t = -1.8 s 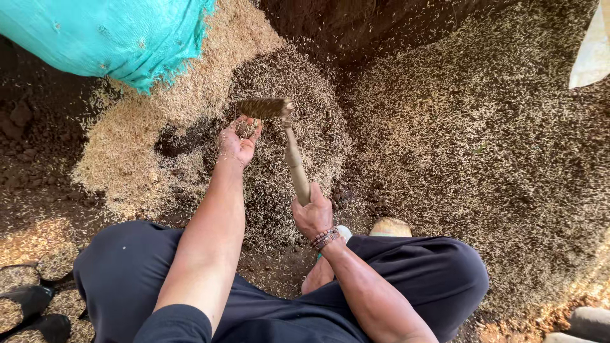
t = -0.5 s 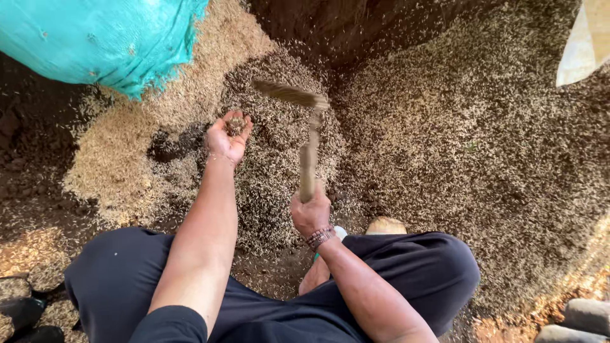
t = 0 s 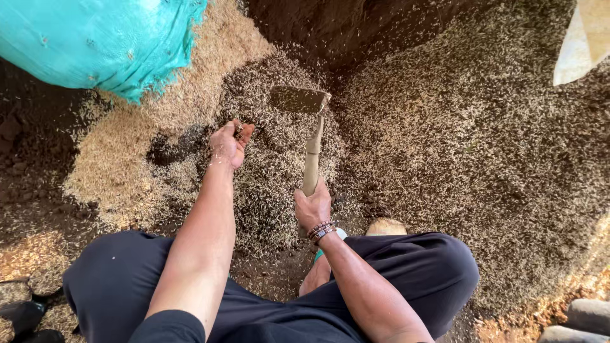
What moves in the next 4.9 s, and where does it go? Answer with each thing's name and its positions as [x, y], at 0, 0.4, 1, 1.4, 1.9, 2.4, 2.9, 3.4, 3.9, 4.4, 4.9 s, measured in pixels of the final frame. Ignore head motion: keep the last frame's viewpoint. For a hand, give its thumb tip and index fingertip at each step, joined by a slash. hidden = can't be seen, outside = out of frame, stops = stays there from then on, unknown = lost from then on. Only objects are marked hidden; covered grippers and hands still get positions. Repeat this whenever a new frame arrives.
small hand hoe with wooden handle: [314, 148] [290, 153] [298, 152] [279, 164] [279, 163] [360, 191] [305, 179] [344, 158] [343, 157] [363, 205] [357, 204]
left hand: [228, 119]/[239, 117] [225, 118]/[244, 127] [221, 131]/[230, 121] [226, 127]/[231, 122] [216, 136]/[223, 133] [210, 166]/[193, 187] [230, 161]/[218, 182] [212, 134]/[200, 150] [233, 163]/[212, 165] [242, 130]/[229, 136] [258, 130]/[258, 129]
right hand: [298, 190]/[307, 185] [288, 196]/[297, 193] [287, 192]/[295, 191] [285, 204]/[291, 201] [283, 204]/[290, 193] [335, 191]/[334, 196] [284, 192]/[285, 194] [315, 177]/[323, 179] [319, 177]/[327, 176] [336, 212]/[334, 214] [333, 209]/[328, 213]

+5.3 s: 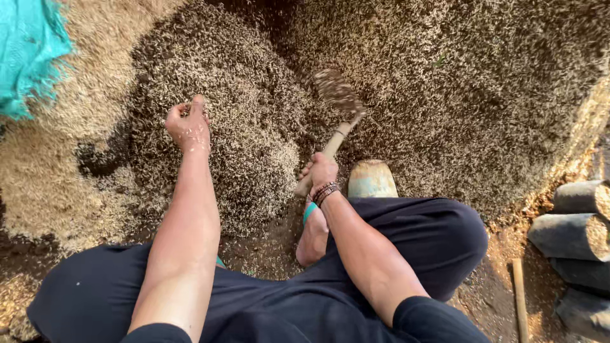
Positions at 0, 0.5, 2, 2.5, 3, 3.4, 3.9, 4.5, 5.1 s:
small hand hoe with wooden handle: [339, 135] [328, 134] [333, 139] [328, 144] [341, 150] [320, 157] [309, 159] [317, 161] [411, 68]
left hand: [199, 99]/[193, 107] [218, 122]/[184, 111] [227, 129]/[188, 115] [230, 133]/[191, 120] [230, 134]/[190, 121] [232, 137]/[194, 124] [231, 135]/[193, 121] [199, 154]/[188, 142] [185, 158]/[164, 153]
right hand: [314, 153]/[312, 155] [305, 155]/[305, 157] [313, 152]/[311, 158] [307, 161]/[309, 163] [321, 163]/[317, 166] [306, 174]/[304, 176] [293, 179]/[299, 178] [296, 183]/[298, 185] [414, 165]/[420, 144]

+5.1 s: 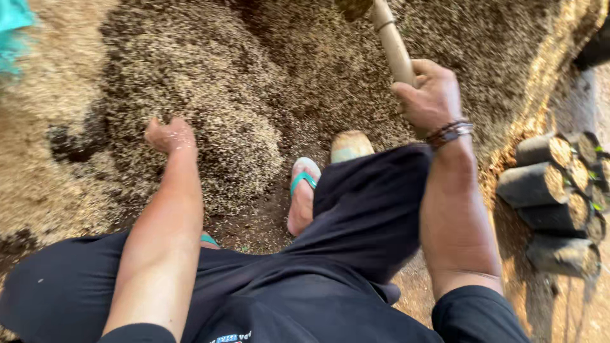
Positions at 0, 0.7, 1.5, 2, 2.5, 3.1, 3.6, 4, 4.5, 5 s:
small hand hoe with wooden handle: [384, 21] hidden hidden [371, 198] [371, 198] [371, 198] [371, 198] hidden hidden hidden
yellowish cut plastic scoop: [351, 149] [351, 149] [351, 149] [351, 149] [351, 149] [351, 147] [343, 137] [357, 117] [319, 143] [261, 110]
left hand: [174, 120]/[151, 117] [196, 154]/[173, 145] [223, 145]/[202, 125] [223, 143]/[198, 124] [216, 159]/[194, 137] [215, 157]/[188, 133] [213, 159]/[188, 138] [213, 151]/[190, 135] [156, 143]/[116, 163] [180, 116]/[151, 144]
right hand: [398, 88]/[402, 69] [379, 241]/[383, 238] [283, 93]/[284, 86] [302, 105]/[293, 104] [489, 92]/[486, 84] [347, 153]/[352, 132] [354, 154]/[347, 134] [356, 124]/[372, 97] [328, 172]/[327, 159] [259, 117]/[269, 102]

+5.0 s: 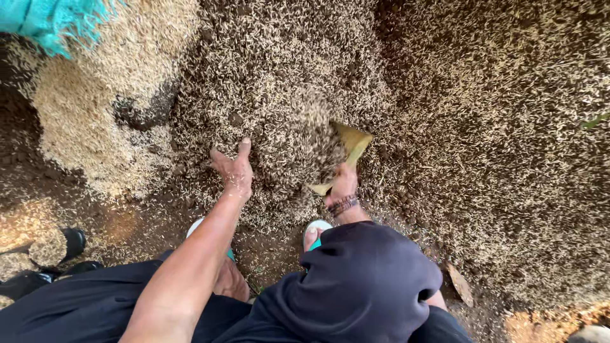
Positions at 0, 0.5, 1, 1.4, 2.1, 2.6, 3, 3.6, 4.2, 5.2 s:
yellowish cut plastic scoop: [345, 152] [361, 104] [440, 139] [419, 158] [379, 123] [382, 162] [388, 178] stops
left hand: [249, 141]/[211, 153] [286, 151]/[278, 124] [304, 156]/[303, 145] [304, 138]/[297, 134] [289, 131]/[294, 140] [281, 130]/[298, 143] [327, 158]/[323, 178] [319, 168]/[310, 183] [321, 158]/[317, 152] [216, 130]/[207, 154]
right hand: [337, 173]/[357, 152] [358, 139]/[389, 98] [438, 163]/[487, 149] [426, 175]/[470, 158] [380, 149]/[421, 118] [402, 174]/[429, 156] [328, 174]/[326, 161] [322, 183]/[323, 181] [325, 173]/[330, 173] [294, 175]/[292, 154]

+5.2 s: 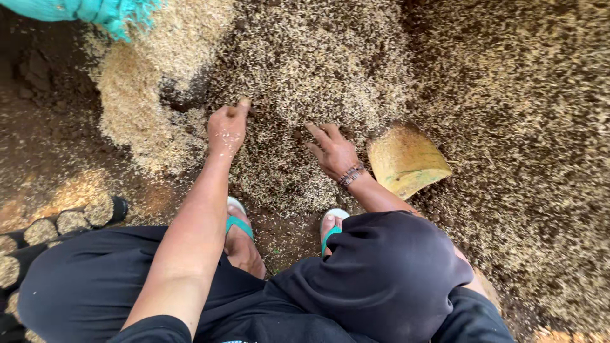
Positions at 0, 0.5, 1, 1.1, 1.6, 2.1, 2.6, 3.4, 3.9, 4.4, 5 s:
left hand: [242, 103]/[233, 125] [221, 152]/[203, 152] [238, 114]/[236, 127] [265, 105]/[262, 121] [306, 130]/[313, 149] [281, 120]/[278, 113] [219, 142]/[213, 137] [303, 137]/[309, 129] [312, 147]/[309, 138] [292, 142]/[292, 136] [219, 141]/[214, 137]
right hand: [310, 147]/[309, 125] [332, 124]/[339, 130] [342, 119]/[350, 131] [327, 124]/[339, 113] [305, 142]/[306, 132] [321, 131]/[319, 119] [328, 142]/[334, 116] [311, 152]/[313, 130] [335, 167]/[336, 160] outside [345, 149]/[348, 118]

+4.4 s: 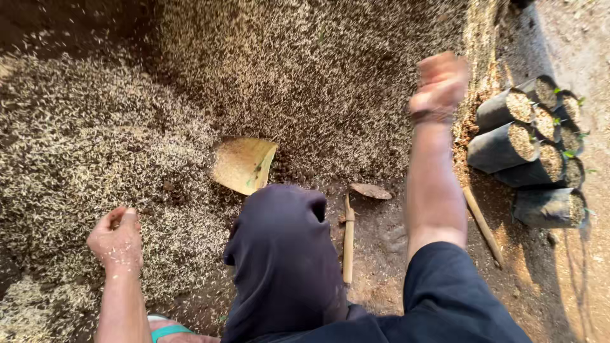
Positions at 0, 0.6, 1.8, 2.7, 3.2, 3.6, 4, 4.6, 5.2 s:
left hand: [133, 212]/[129, 208] [47, 262]/[41, 264] [59, 313]/[50, 319] [128, 288]/[91, 283] [73, 259]/[88, 267] [50, 222]/[66, 224] [66, 257]/[48, 258] [121, 283]/[118, 285] [55, 310]/[34, 301]
right hand: [456, 76]/[431, 75] [152, 175]/[137, 156] [33, 244]/[46, 240] [54, 164]/[74, 161] [56, 179]/[98, 170] [92, 182]/[117, 173] [137, 208]/[149, 179] [90, 224]/[71, 191] [82, 315]/[55, 305]

